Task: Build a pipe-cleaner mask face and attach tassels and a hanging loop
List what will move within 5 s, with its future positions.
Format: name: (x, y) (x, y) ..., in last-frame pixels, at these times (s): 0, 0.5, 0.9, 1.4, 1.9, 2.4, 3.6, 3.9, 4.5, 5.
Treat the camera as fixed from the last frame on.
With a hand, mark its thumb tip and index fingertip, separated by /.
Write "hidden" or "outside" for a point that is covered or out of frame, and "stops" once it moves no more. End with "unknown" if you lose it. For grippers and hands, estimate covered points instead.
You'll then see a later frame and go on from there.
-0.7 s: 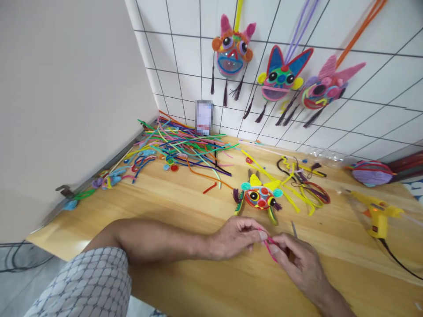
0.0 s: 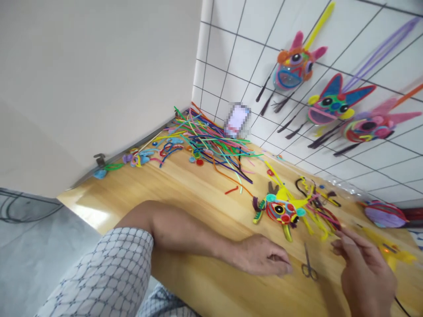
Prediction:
pink pipe cleaner: (329, 222) (321, 210) stops
orange pipe cleaner: (228, 177) (228, 177) (229, 179) (232, 151) (214, 123) (244, 231) (284, 229) (279, 232) (287, 232) (253, 242)
left hand: (290, 275)/(287, 275) (260, 227)/(245, 232) (212, 174)/(218, 175) (211, 159)/(215, 162) (200, 141)/(197, 156) (232, 221)/(229, 216) (225, 217)/(229, 218) (226, 214)/(228, 214) (226, 225)/(227, 223) (232, 217)/(228, 214)
right hand: (337, 230)/(341, 231) (294, 229)/(290, 225) (255, 233)/(251, 233) (238, 233)/(234, 236) (240, 236)/(236, 236) (257, 240)/(246, 236) (316, 230)/(301, 232) (291, 231)/(282, 227) (277, 227)/(272, 217) (266, 232)/(257, 225)

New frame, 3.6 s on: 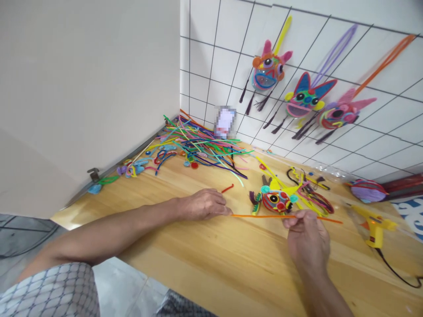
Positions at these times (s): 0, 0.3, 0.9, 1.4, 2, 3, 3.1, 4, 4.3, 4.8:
orange pipe cleaner: (281, 217) (277, 220) (284, 218) (254, 233) (245, 234) (236, 223) (237, 225) (256, 217) (270, 222) (269, 228)
left hand: (226, 213)/(229, 215) (226, 211)/(228, 211) (228, 221)/(228, 220) (232, 211)/(228, 211) (233, 201)/(229, 206) (250, 207)/(240, 209) (251, 208)/(241, 209) (271, 197)/(257, 200) (278, 206)/(262, 210) (286, 214)/(268, 215)
right hand: (308, 211)/(296, 216) (286, 216)/(279, 214) (274, 215)/(269, 207) (265, 221)/(256, 217) (252, 222)/(245, 214) (247, 232)/(236, 220) (246, 233)/(236, 223) (267, 224)/(258, 231) (281, 219)/(264, 221) (276, 233)/(267, 245)

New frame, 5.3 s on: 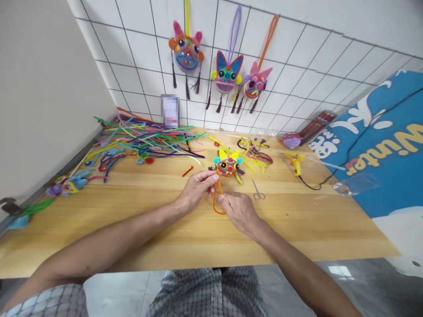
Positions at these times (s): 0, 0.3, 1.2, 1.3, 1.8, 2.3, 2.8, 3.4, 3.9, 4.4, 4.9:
orange pipe cleaner: (219, 195) (216, 196) (223, 207) (223, 204) (222, 208) (226, 202) (228, 202) (226, 202) (219, 208) (216, 215) (212, 190)
left hand: (221, 176)/(220, 179) (221, 177)/(219, 183) (225, 183)/(223, 190) (225, 182)/(220, 190) (225, 186)/(222, 193) (226, 181)/(225, 189) (224, 181)/(224, 188) (225, 184)/(224, 191) (230, 193)/(225, 200) (228, 199)/(226, 207) (224, 182)/(221, 189)
right hand: (220, 195)/(216, 203) (219, 195)/(222, 205) (224, 190)/(224, 200) (227, 187)/(223, 186) (226, 185)/(216, 185) (222, 183)/(218, 188) (221, 185)/(219, 193) (221, 187)/(221, 195) (225, 189)/(223, 188) (225, 197)/(226, 196) (235, 180)/(235, 184)

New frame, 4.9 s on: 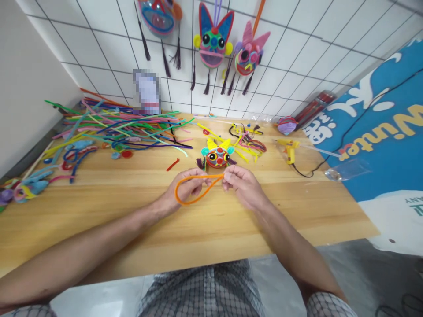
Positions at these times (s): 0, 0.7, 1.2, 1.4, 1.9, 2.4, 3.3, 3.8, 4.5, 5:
orange pipe cleaner: (198, 187) (207, 163) (216, 152) (214, 143) (216, 146) (221, 154) (219, 146) (224, 140) (221, 142) (218, 143)
left hand: (212, 178)/(209, 185) (209, 158)/(197, 167) (170, 138)/(162, 145) (185, 145)/(178, 152) (210, 137)/(205, 143) (204, 152)/(200, 161) (246, 162)/(241, 160) (250, 150)/(240, 160) (248, 154)/(240, 165) (246, 159)/(235, 168)
right hand: (223, 175)/(225, 178) (232, 169)/(230, 175) (244, 165)/(242, 171) (247, 157)/(244, 165) (245, 159)/(244, 167) (248, 153)/(247, 162) (249, 153)/(246, 161) (259, 154)/(249, 158) (252, 159)/(246, 163) (244, 160)/(243, 168)

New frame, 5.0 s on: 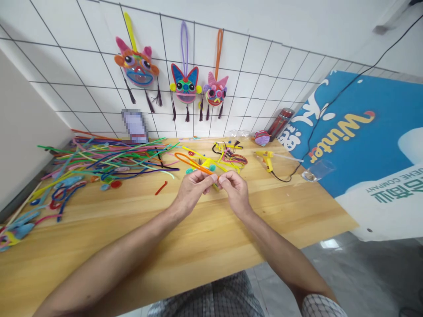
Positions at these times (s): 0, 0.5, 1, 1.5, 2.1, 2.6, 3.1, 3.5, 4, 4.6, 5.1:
orange pipe cleaner: (196, 165) (198, 162) (192, 149) (189, 135) (200, 144) (202, 145) (203, 143) (202, 144) (192, 136) (175, 129) (170, 128)
yellow hot glue gun: (267, 158) (267, 158) (267, 158) (267, 158) (267, 158) (267, 158) (267, 158) (267, 158) (266, 156) (256, 137) (245, 144)
left hand: (219, 176)/(213, 184) (219, 172)/(216, 178) (211, 158)/(208, 165) (209, 142)/(204, 150) (218, 152)/(212, 161) (221, 154)/(215, 163) (221, 155)/(216, 165) (220, 155)/(213, 164) (211, 148)/(208, 156) (196, 135)/(193, 143) (192, 130)/(191, 140)
right hand: (219, 176)/(220, 183) (221, 174)/(223, 181) (254, 162)/(253, 164) (252, 154)/(254, 155) (221, 162)/(224, 160) (224, 164)/(227, 161) (223, 165)/(225, 164) (224, 167)/(228, 164) (263, 161)/(269, 159) (240, 143)/(249, 146) (230, 147)/(233, 152)

